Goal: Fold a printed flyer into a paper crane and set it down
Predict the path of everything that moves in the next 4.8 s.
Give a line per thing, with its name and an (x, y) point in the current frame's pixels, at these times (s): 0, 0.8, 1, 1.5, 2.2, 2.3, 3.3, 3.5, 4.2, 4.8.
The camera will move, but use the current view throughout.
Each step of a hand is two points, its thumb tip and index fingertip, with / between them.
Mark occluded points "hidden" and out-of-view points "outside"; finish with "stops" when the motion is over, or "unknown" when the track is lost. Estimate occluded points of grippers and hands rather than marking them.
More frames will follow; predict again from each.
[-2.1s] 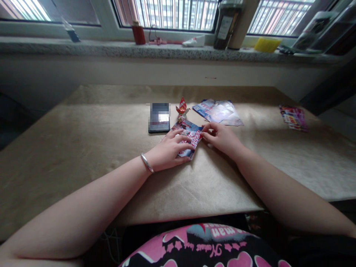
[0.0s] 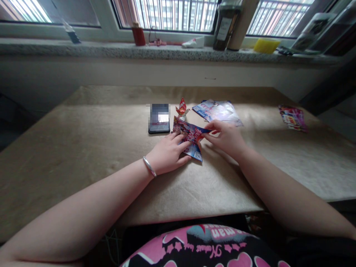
left hand: (192, 157)/(193, 143) (185, 150)/(187, 132) (187, 150)/(191, 126) (185, 148)/(195, 128) (190, 148)/(192, 123) (189, 146)/(191, 123) (190, 141)/(190, 132) (189, 139)/(189, 133) (189, 139)/(188, 138) (188, 139)/(187, 137)
right hand: (203, 134)/(204, 133) (203, 140)/(206, 140) (202, 139)/(204, 140) (200, 139)/(203, 139) (200, 140)/(198, 139) (201, 139)/(197, 139) (200, 136)/(197, 135) (200, 137)/(197, 136) (199, 139)/(197, 139) (200, 138)/(199, 139)

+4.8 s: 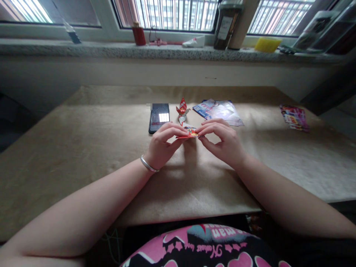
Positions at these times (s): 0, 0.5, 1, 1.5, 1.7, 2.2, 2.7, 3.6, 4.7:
creased red and blue printed flyer: (190, 133) (190, 132) (191, 132) (192, 132) (191, 134) (191, 139) (193, 138) (193, 139) (192, 133)
left hand: (188, 138)/(187, 137) (189, 138)/(187, 138) (189, 140)/(188, 139) (190, 141)/(189, 140) (191, 142)/(188, 143) (191, 143)/(189, 145) (191, 143)/(190, 145) (190, 141)/(186, 143) (182, 134)/(185, 133)
right hand: (201, 137)/(199, 138) (200, 138)/(196, 139) (201, 137)/(199, 140) (198, 141)/(195, 143) (197, 142)/(194, 143) (196, 143)/(193, 144) (198, 143)/(196, 143) (201, 139)/(200, 141) (204, 135)/(202, 137)

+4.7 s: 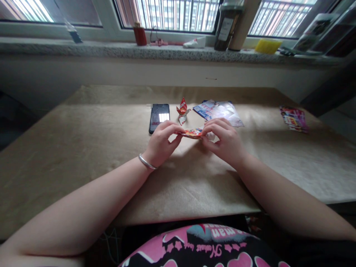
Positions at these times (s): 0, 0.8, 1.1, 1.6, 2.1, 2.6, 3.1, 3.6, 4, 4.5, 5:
left hand: (182, 134)/(185, 133) (185, 148)/(194, 149) (187, 146)/(199, 143) (189, 146)/(192, 143) (191, 148)/(192, 148) (189, 149)/(194, 143) (190, 153)/(195, 151) (189, 149)/(192, 146) (190, 151)/(196, 143) (184, 144)/(190, 139) (183, 144)/(187, 139)
right hand: (204, 136)/(203, 138) (198, 142)/(195, 128) (197, 141)/(195, 134) (196, 146)/(195, 142) (199, 147)/(197, 141) (199, 148)/(196, 141) (204, 144)/(200, 131) (201, 140)/(200, 121) (198, 140)/(198, 127) (202, 139)/(202, 127) (204, 137)/(205, 129)

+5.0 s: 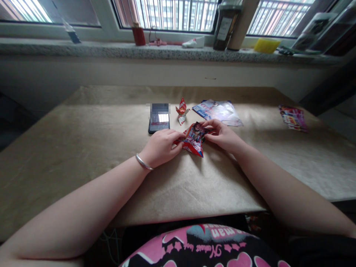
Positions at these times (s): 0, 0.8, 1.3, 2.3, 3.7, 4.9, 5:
creased red and blue printed flyer: (194, 139) (193, 140) (192, 140) (190, 132) (189, 129) stops
left hand: (183, 144)/(186, 139) (182, 144)/(186, 137) (184, 144)/(184, 130) (180, 143)/(183, 117) (184, 139)/(173, 111) (181, 133)/(181, 127) (181, 132)/(181, 128)
right hand: (203, 137)/(204, 128) (202, 136)/(202, 122) (199, 141)/(198, 130) (200, 133)/(201, 126) (200, 135)/(198, 132) (198, 133)/(203, 132) (196, 134)/(202, 133)

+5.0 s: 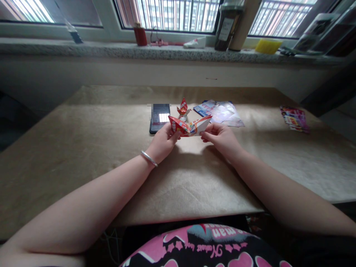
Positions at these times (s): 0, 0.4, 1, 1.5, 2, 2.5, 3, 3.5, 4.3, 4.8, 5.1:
left hand: (183, 132)/(182, 128) (186, 131)/(186, 127) (188, 133)/(187, 131) (192, 135)/(189, 133) (192, 137)/(189, 132) (193, 140)/(190, 132) (192, 141)/(190, 132) (192, 142)/(189, 131) (196, 139)/(190, 133) (197, 141)/(193, 136) (196, 138)/(194, 136)
right hand: (198, 134)/(204, 133) (197, 133)/(200, 132) (195, 134)/(196, 132) (195, 134)/(198, 134) (193, 135)/(196, 133) (191, 140)/(193, 133) (190, 139)/(191, 135) (190, 142)/(192, 136) (191, 142)/(193, 136) (189, 144)/(191, 137) (191, 136)/(194, 136)

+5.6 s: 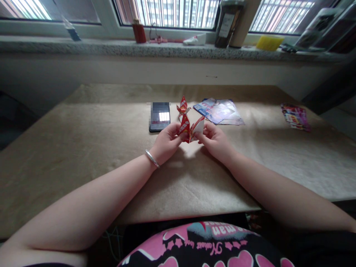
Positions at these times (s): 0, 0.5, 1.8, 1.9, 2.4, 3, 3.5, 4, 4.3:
creased red and blue printed flyer: (190, 131) (189, 133) (190, 136) (190, 136) (191, 137) (193, 140) (194, 140) (191, 141) (191, 138)
left hand: (192, 134)/(188, 133) (190, 132)/(185, 131) (190, 137)/(190, 136) (190, 137)/(189, 135) (193, 138)/(191, 137) (195, 140)/(192, 135) (194, 140)/(193, 138) (195, 137)/(188, 133) (193, 142)/(192, 138)
right hand: (193, 134)/(194, 133) (193, 135)/(194, 133) (194, 137)/(193, 138) (195, 136)/(194, 136) (193, 138)/(193, 139) (193, 139)/(193, 138) (193, 136)/(195, 139) (192, 137)/(194, 137) (193, 143)/(193, 141)

